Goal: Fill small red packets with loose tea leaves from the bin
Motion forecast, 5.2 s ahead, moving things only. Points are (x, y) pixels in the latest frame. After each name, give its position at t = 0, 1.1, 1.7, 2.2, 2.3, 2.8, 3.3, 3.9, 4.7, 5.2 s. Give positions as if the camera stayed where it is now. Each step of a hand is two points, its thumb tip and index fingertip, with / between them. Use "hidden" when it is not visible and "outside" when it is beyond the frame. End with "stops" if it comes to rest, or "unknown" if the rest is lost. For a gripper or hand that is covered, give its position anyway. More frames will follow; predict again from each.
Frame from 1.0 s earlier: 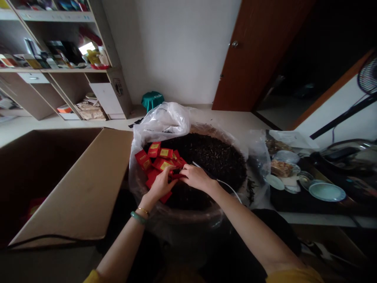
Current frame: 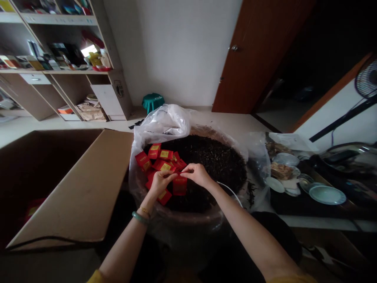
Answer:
black handheld heat sealer: hidden hidden hidden hidden hidden hidden hidden (196, 169) (180, 173) (179, 172)
left hand: (178, 175)/(175, 175) (186, 182)/(184, 178) (185, 180)/(183, 176) (182, 176)/(181, 173) (181, 175)/(181, 173) (175, 170)/(175, 169) (183, 179)/(182, 177) (181, 175)/(180, 173) (184, 181)/(182, 176) (183, 179)/(182, 176)
right hand: (180, 175)/(181, 174) (180, 179)/(186, 180) (181, 175)/(182, 175) (179, 174)/(182, 174) (179, 172)/(179, 167) (179, 173)/(181, 171) (176, 173)/(177, 173) (196, 175)/(197, 167) (179, 182)/(175, 172) (179, 177)/(175, 172)

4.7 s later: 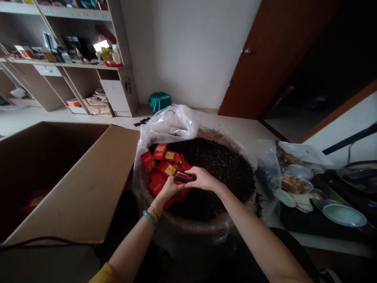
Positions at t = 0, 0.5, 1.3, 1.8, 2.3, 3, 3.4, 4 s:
red tea packet: (181, 189) (181, 189) (182, 189) (182, 192) (181, 188) (187, 179) (184, 176) (162, 149)
black handheld heat sealer: (186, 178) (184, 176) (185, 176) (187, 176) (206, 176) (213, 182) stops
left hand: (190, 186)/(188, 180) (189, 183)/(188, 180) (190, 184)/(188, 182) (188, 181)/(186, 179) (179, 172)/(180, 178) (192, 192)/(187, 188) (187, 189)/(186, 187) (171, 158)/(170, 163)
right hand: (185, 187)/(181, 175) (185, 181)/(181, 175) (186, 181)/(182, 175) (188, 183)/(184, 173) (201, 180)/(199, 172) (194, 167)/(196, 170) (193, 173)/(193, 168) (190, 175)/(189, 175)

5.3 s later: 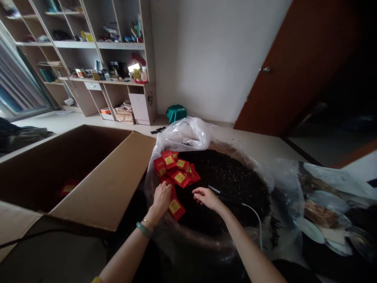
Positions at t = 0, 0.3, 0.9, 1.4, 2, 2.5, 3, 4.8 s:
red tea packet: (170, 189) (193, 199) (202, 184) (191, 191) (202, 174) (203, 180) (203, 181) (195, 173)
left hand: (167, 192)/(172, 190) (186, 187)/(196, 178) (197, 176)/(199, 175) (204, 182)/(201, 182) (199, 180)/(203, 167) (201, 184)/(207, 174) (203, 188)/(206, 178) (194, 178)/(192, 168)
right hand: (194, 195)/(191, 194) (190, 194)/(188, 185) (202, 181)/(204, 167) (197, 184)/(200, 186) (205, 175)/(204, 177) (200, 179)/(198, 182) (201, 178)/(199, 182) (196, 190)/(194, 188)

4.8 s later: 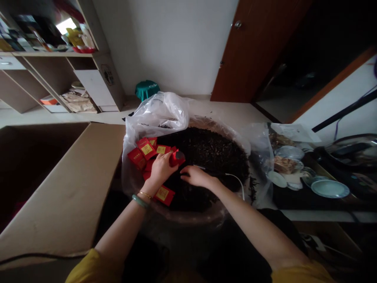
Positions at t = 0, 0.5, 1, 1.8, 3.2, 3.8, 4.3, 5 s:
red tea packet: (177, 158) (177, 157) (174, 154) (177, 156) (175, 162) (176, 163) (177, 163) (179, 167)
handful of loose tea leaves: hidden hidden (173, 179) (181, 150) hidden hidden hidden hidden
left hand: (177, 164)/(173, 153) (176, 164)/(173, 152) (174, 162)/(171, 152) (180, 166)/(177, 157) (179, 169)/(175, 155) (180, 169)/(177, 155) (181, 168)/(177, 155) (187, 178)/(186, 167)
right hand: (181, 175)/(179, 173) (167, 193)/(164, 172) (174, 186)/(170, 178) (180, 155)/(178, 149) (178, 159)/(172, 155) (184, 163)/(177, 162) (179, 159)/(174, 153) (181, 164)/(179, 163)

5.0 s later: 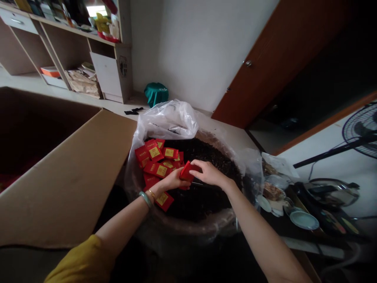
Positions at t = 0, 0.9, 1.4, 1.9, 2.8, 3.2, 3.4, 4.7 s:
black handheld heat sealer: (201, 185) (201, 185) (201, 185) (201, 185) (201, 185) (201, 185) (201, 185) (201, 175)
left hand: (193, 185)/(191, 174) (191, 183)/(190, 177) (191, 178)/(187, 172) (189, 180)/(187, 174) (186, 173)/(185, 172) (188, 169)/(184, 168) (188, 169)/(185, 168) (192, 181)/(189, 178)
right hand: (190, 171)/(187, 170) (194, 161)/(192, 164) (191, 171)/(188, 167) (187, 181)/(185, 176) (189, 175)/(186, 171) (191, 170)/(192, 167) (191, 170)/(191, 171) (201, 181)/(201, 170)

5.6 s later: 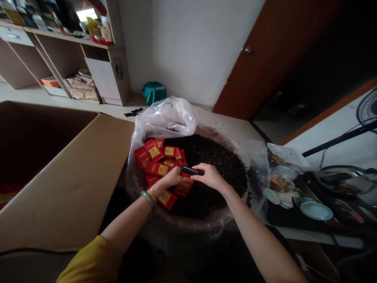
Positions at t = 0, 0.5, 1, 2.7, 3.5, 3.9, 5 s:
black handheld heat sealer: (193, 171) (195, 169) (194, 171) (205, 175) stops
red tea packet: (184, 184) (186, 182) (186, 182) hidden (163, 143) stops
red tea packet: (167, 198) (167, 198) (167, 198) (164, 198) (187, 175) (188, 178) (186, 180)
left hand: (193, 182)/(191, 177) (194, 178)/(193, 171) (192, 171)/(192, 169) unknown
right hand: (191, 178)/(189, 169) (192, 175)/(191, 168) (193, 176)/(190, 170) (171, 197)/(167, 191) (194, 166)/(191, 154) (193, 166)/(191, 166) (189, 182)/(186, 185)

